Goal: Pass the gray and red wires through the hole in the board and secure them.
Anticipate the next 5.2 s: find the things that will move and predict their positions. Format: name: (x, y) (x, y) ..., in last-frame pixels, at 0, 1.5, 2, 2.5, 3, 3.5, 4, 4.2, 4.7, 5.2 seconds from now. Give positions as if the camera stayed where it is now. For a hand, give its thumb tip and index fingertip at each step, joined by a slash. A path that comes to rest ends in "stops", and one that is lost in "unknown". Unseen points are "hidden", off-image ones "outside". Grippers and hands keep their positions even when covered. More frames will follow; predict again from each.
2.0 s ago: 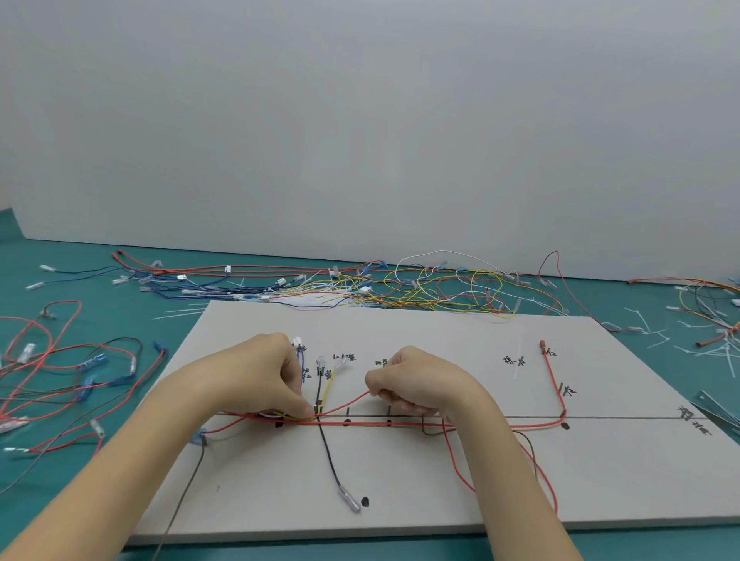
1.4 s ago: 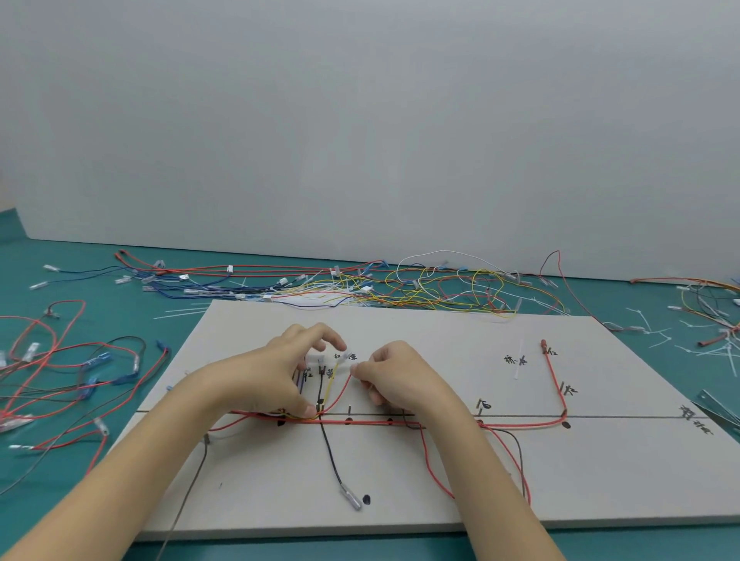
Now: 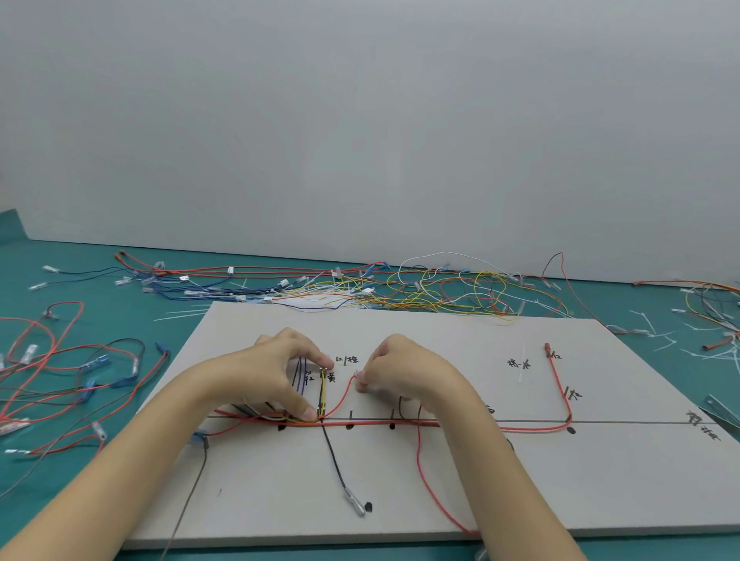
thin red and gray wire with connectors: (419, 440) (397, 397) (386, 453) (409, 471) (362, 444) (432, 419) (453, 414) (453, 415) stops
left hand: (316, 418)/(337, 367) (272, 383)/(301, 375) (302, 384)/(331, 359) (312, 411)/(337, 358) (318, 395)/(333, 338) (370, 424)/(373, 415) stops
right hand: (358, 378)/(363, 380) (286, 372)/(286, 346) unknown

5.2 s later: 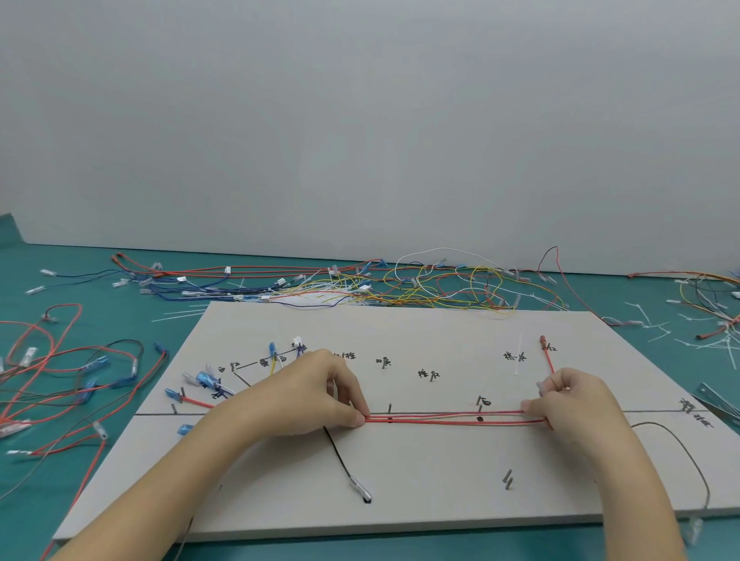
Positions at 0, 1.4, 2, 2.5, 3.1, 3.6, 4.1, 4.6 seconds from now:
thin red and gray wire with connectors: (451, 413) (452, 413) (413, 406) (412, 406) (493, 405) (500, 409) (500, 409) (503, 402)
left hand: (367, 416)/(373, 413) (358, 390)/(353, 395) (304, 382)/(301, 387) (317, 386)/(322, 391) (488, 398)/(487, 393) (486, 405)/(490, 406) (487, 406)/(490, 406) (494, 402)/(498, 397)
right hand: (522, 406)/(540, 402) (551, 400)/(547, 400) (516, 390)/(507, 399) (514, 402)/(506, 396) (535, 366)/(523, 379) (568, 340)/(555, 336) (535, 339)/(532, 319) (513, 351)/(514, 343)

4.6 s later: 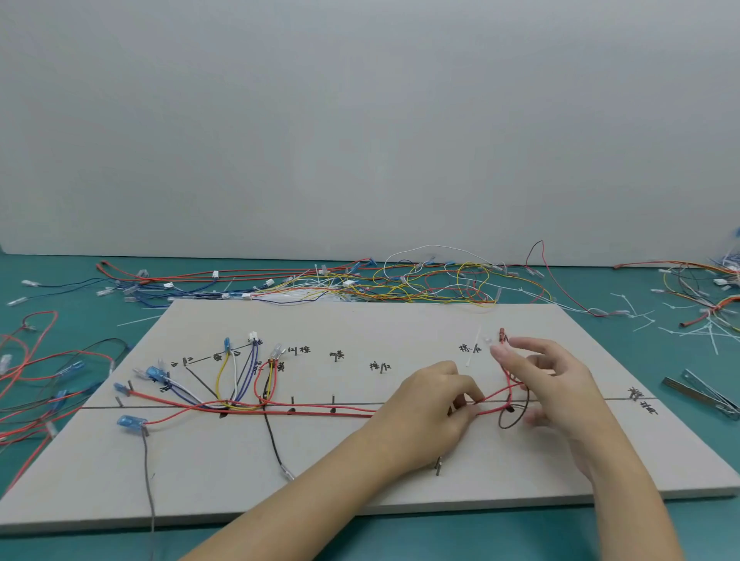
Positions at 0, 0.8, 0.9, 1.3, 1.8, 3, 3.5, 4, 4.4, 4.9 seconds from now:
thin red and gray wire with connectors: (491, 396) (496, 407) (497, 408) (493, 403) (498, 404) (445, 402) (412, 402) (405, 404) (426, 403) (430, 402)
left hand: (483, 396)/(487, 392) (486, 403)/(492, 401) (486, 404)/(493, 402) (478, 404)/(489, 407) (474, 396)/(504, 394) (435, 302)/(452, 316) (435, 300)/(446, 309) (447, 324)/(452, 354) (473, 333)/(476, 341) (469, 336)/(473, 331)
right hand: (499, 346)/(501, 337) (540, 346)/(525, 359) (539, 347)/(523, 360) (538, 355)/(527, 370) (540, 363)/(532, 373) (511, 361)/(495, 368) (498, 360)/(491, 369) (500, 358)/(496, 364) stops

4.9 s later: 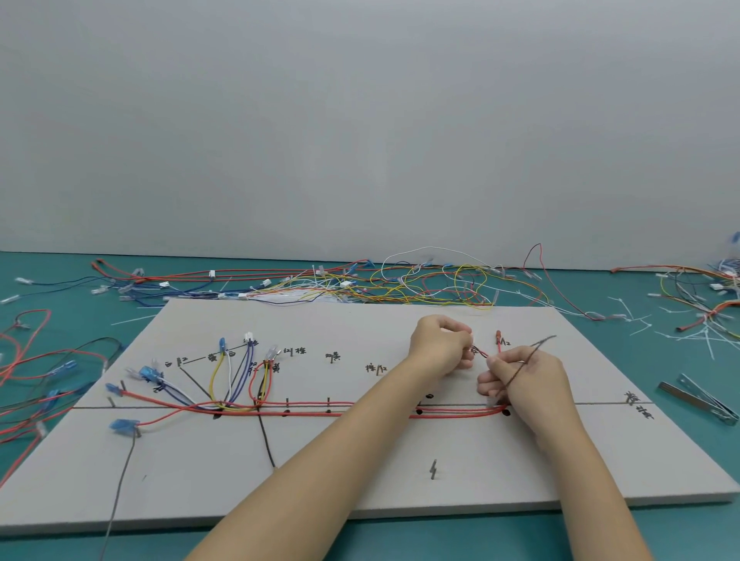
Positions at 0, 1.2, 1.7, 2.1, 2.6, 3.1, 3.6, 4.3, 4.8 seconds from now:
thin red and gray wire with connectors: (425, 405) (411, 406) (398, 405) (417, 405) (421, 405) (415, 404) (415, 404) (457, 405) (351, 403)
left hand: (466, 339)/(469, 334) (479, 336)/(482, 342) (462, 334)/(460, 345) (477, 329)/(453, 349) (475, 333)/(473, 349) (478, 335)/(476, 335) (470, 338)/(466, 342) (454, 362)/(461, 368) (467, 385)/(466, 401)
right hand: (492, 358)/(493, 366) (493, 361)/(492, 369) (493, 360)/(491, 368) (492, 361)/(489, 368) (489, 362)/(488, 369) (492, 363)/(485, 368) (493, 366)/(484, 369) (491, 363)/(483, 360) (483, 340)/(477, 378)

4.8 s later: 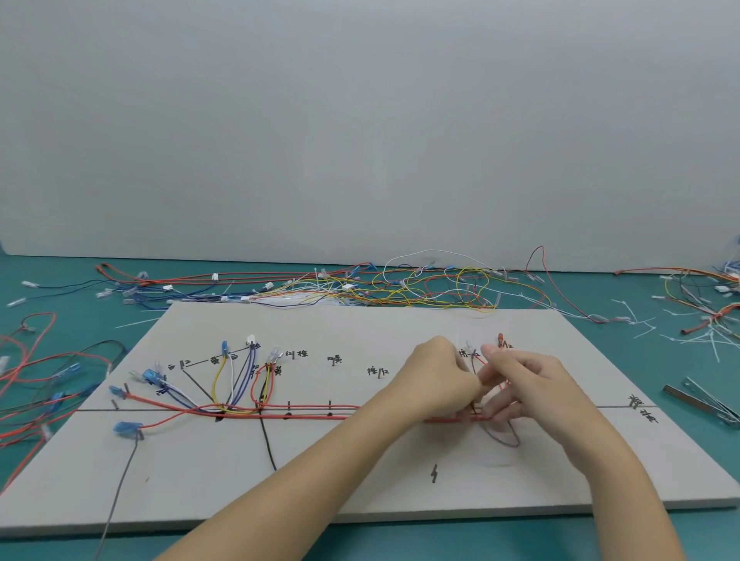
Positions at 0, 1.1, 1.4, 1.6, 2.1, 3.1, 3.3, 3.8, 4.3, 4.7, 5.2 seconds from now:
thin red and gray wire with connectors: (353, 406) (391, 408) (386, 407) (388, 407) (391, 408) (375, 398) stops
left hand: (468, 388)/(467, 404) (507, 395)/(511, 399) (516, 399)/(512, 405) (513, 393)/(505, 400) (506, 387)/(498, 386) (482, 379)/(479, 384) stops
right hand: (484, 344)/(478, 381) (568, 431)/(588, 444) (544, 382)/(543, 378) (507, 385)/(506, 390) (518, 384)/(513, 389) (539, 357)/(533, 359) (582, 369)/(570, 357) (614, 355)/(617, 354) (605, 378)/(604, 362) (609, 377)/(609, 360) (599, 370)/(601, 361)

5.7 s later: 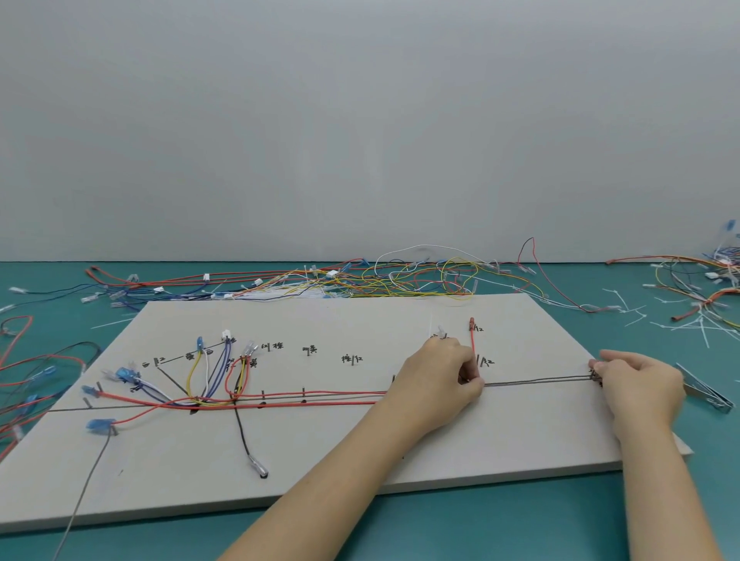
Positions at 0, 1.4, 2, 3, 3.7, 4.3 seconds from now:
thin red and gray wire with connectors: (370, 392) (373, 393) (373, 394) (382, 395) (445, 395) (446, 394)
left hand: (479, 372)/(474, 376) (351, 343)/(344, 345) (322, 380)/(277, 380) (314, 378)/(297, 386) (365, 379)/(367, 404) (368, 372)/(366, 402)
right hand: (598, 366)/(599, 350) (466, 353)/(485, 373) (468, 362)/(492, 385) (480, 374)/(500, 386) (540, 373)/(559, 388) (539, 374)/(559, 387)

